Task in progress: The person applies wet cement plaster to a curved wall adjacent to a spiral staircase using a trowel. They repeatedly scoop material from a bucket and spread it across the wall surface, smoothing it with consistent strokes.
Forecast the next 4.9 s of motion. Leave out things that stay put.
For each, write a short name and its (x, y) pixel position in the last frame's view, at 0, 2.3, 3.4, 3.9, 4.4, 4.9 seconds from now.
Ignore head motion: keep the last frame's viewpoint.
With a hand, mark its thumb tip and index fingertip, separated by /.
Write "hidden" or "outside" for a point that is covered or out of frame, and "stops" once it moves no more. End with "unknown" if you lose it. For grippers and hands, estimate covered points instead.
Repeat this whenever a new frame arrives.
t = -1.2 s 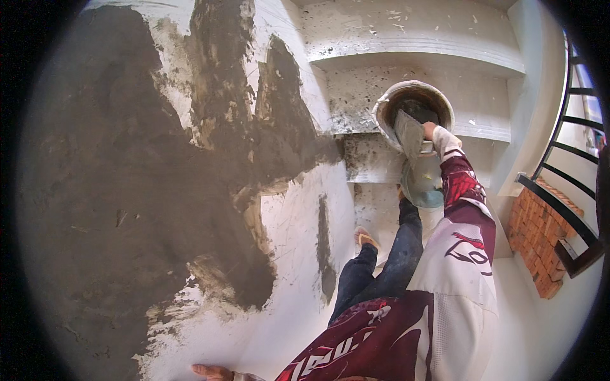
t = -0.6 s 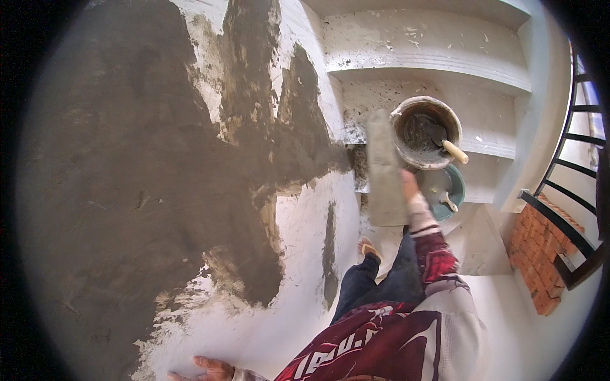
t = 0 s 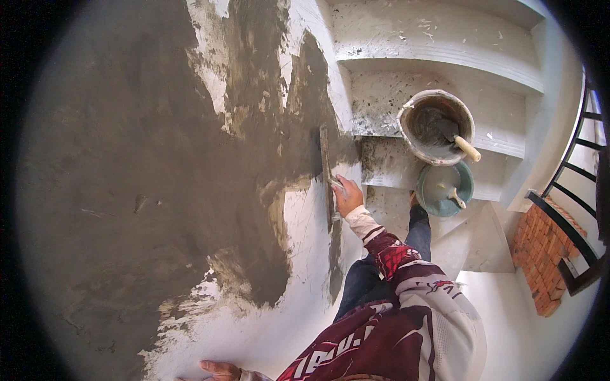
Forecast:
long rectangular plastering trowel: (327, 178) (327, 83) (314, 159) (443, 154) (434, 151) (444, 155)
right hand: (334, 187)/(338, 176) (332, 80)/(336, 88) (322, 168)/(323, 170) (446, 154)/(449, 155) (433, 137)/(436, 142) (452, 158)/(446, 153)

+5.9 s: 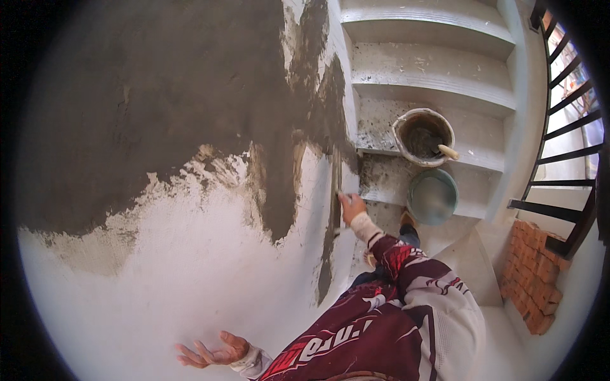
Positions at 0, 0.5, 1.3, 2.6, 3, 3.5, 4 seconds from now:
long rectangular plastering trowel: (336, 192) (318, 180) (328, 172) (318, 155) (325, 171) (318, 180) (325, 140)
right hand: (338, 195)/(343, 196) (326, 180)/(329, 179) (332, 171)/(333, 176) (323, 153)/(326, 149) (329, 169)/(330, 170) (323, 174)/(324, 170) (324, 141)/(324, 143)

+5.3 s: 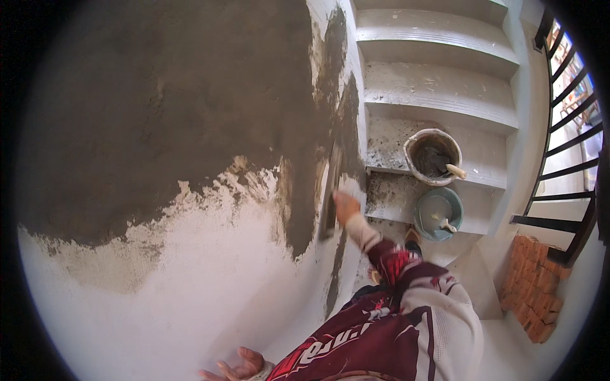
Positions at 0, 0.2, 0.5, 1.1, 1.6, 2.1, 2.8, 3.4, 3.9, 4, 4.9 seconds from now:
long rectangular plastering trowel: (330, 192) (326, 173) (334, 155) (329, 200) (331, 157) (334, 207) (332, 135) (317, 182) (316, 170) (326, 214) (387, 258)
left hand: (238, 345)/(214, 361) (239, 346)/(215, 361) (240, 346)/(215, 361) (238, 346)/(213, 360) (239, 348)/(214, 360) (237, 345)/(210, 357) (233, 348)/(207, 362) (231, 348)/(207, 367) (236, 353)/(212, 368) (236, 353)/(211, 368) (371, 279)/(375, 272)
right hand: (336, 190)/(336, 187) (334, 178)/(333, 176) (338, 157)/(336, 157) (335, 196)/(334, 192) (334, 164)/(334, 164) (340, 199)/(339, 198) (337, 151)/(333, 153) (324, 177)/(323, 168) (324, 170)/(324, 162) (331, 217)/(333, 203) (382, 252)/(387, 235)

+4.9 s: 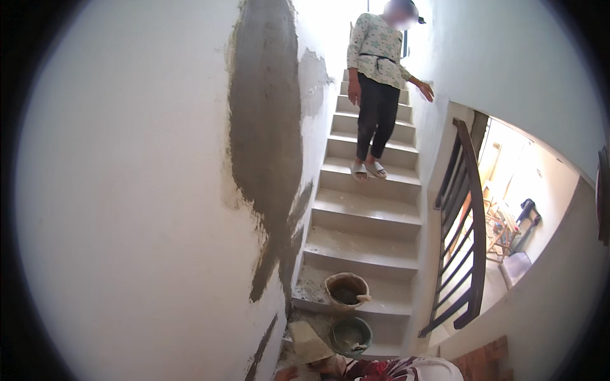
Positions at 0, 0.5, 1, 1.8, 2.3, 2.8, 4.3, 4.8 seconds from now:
long rectangular plastering trowel: (310, 343) (298, 360) (281, 371) (328, 320) (361, 314) (339, 310) (287, 292) (269, 283)
left hand: (295, 362)/(296, 363) (293, 359)/(303, 357) (284, 378)/outside (319, 334)/(316, 334) outside outside (193, 322)/(182, 317) (197, 321)/(185, 316)
right hand: (308, 327)/(312, 322) (329, 359)/(332, 356) (367, 380)/outside (345, 315)/(333, 321) (370, 315)/(367, 313) (348, 314)/(347, 314) (295, 304)/(297, 294) (276, 302)/(278, 290)

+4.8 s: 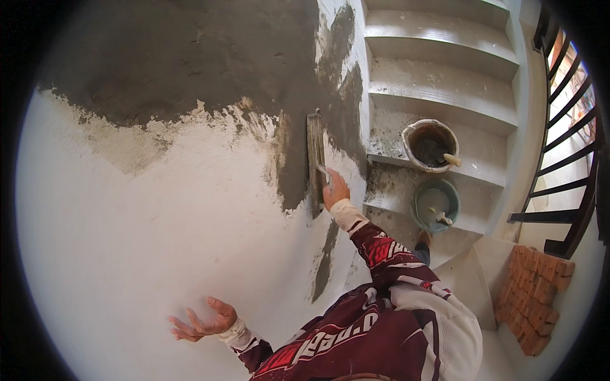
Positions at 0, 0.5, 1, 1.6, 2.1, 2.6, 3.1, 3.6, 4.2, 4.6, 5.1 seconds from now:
long rectangular plastering trowel: (316, 165) (324, 162) (321, 171) (320, 160) (315, 133) (320, 157) (317, 122) (315, 123) (312, 102) (320, 150) (317, 136)
right hand: (330, 188)/(330, 171) (333, 173)/(336, 164) (327, 175)/(328, 164) (323, 171)/(324, 158) (324, 154)/(324, 140) (327, 166)/(326, 153) (327, 134)/(326, 120) (326, 137)/(323, 122) (328, 114)/(326, 100) (329, 160)/(327, 144) (329, 143)/(324, 127)

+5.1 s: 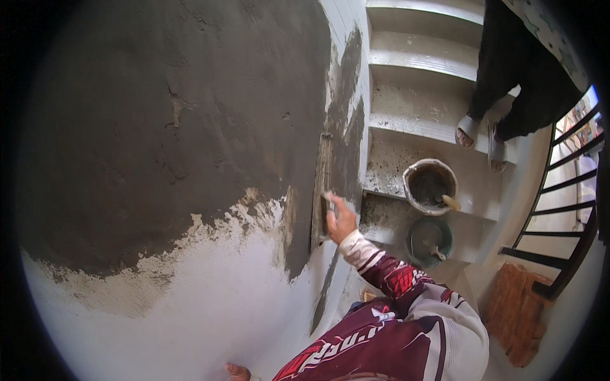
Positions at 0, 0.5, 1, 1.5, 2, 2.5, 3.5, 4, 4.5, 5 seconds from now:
long rectangular plastering trowel: (322, 192) (319, 180) (326, 126) (342, 84) (338, 164) (321, 200) (331, 207) (339, 242) (328, 240) (325, 241)
right hand: (335, 201)/(331, 183) (333, 186)/(327, 166) (337, 138)/(336, 122) (347, 101)/(349, 90) (340, 185)/(341, 173) (333, 213)/(334, 198) (338, 224)/(340, 213) (340, 251)/(345, 242) (334, 250)/(337, 239) (332, 254)/(334, 242)

